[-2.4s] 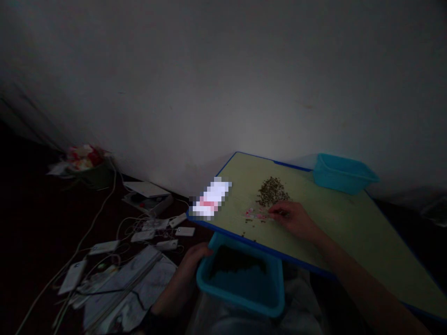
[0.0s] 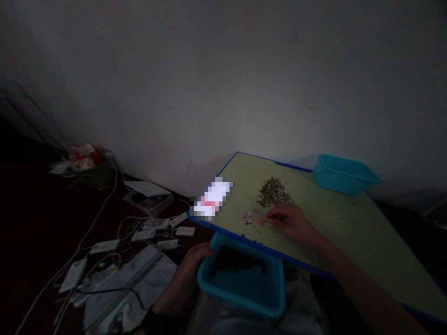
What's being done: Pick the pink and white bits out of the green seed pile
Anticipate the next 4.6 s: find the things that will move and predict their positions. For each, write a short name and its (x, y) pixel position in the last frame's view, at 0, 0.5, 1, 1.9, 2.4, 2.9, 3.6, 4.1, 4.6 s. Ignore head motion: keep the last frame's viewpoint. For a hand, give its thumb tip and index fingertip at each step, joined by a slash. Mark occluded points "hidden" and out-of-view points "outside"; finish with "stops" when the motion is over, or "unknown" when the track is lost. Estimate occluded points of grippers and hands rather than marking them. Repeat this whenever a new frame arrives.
clear plastic set square with pink and white pattern: (257, 218) (257, 220) (258, 231) (259, 235) (290, 219) (281, 219) (277, 217) (275, 214) (271, 217)
right hand: (271, 220)/(268, 220) (273, 224)/(267, 224) (276, 238)/(267, 232) (275, 241)/(267, 236) (307, 231)/(300, 224) (298, 228)/(289, 222) (294, 226)/(286, 220) (291, 224)/(283, 218) (288, 225)/(279, 221)

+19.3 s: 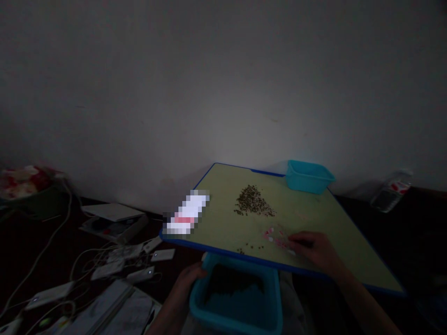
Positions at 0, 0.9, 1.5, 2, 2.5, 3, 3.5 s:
clear plastic set square with pink and white pattern: (279, 238) (257, 232) (244, 207) (242, 208) (239, 213) stops
left hand: (210, 271)/(216, 267) (207, 271)/(211, 271) (204, 270)/(208, 267) (203, 270)/(209, 267) (203, 270)/(204, 271) (205, 270)/(207, 270) (203, 270)/(207, 269)
right hand: (293, 245)/(289, 242) (270, 237)/(267, 236) (254, 209)/(252, 208) (253, 210)/(250, 209) (250, 215)/(249, 213) stops

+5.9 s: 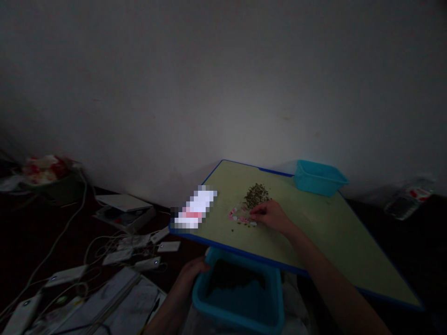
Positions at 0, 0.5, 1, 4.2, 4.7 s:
clear plastic set square with pink and white pattern: (242, 216) (243, 220) (243, 228) (268, 222) (268, 218)
right hand: (252, 218)/(251, 215) (253, 220)/(251, 219) (255, 227)/(251, 225) (280, 231)/(276, 232) (281, 232)/(275, 230)

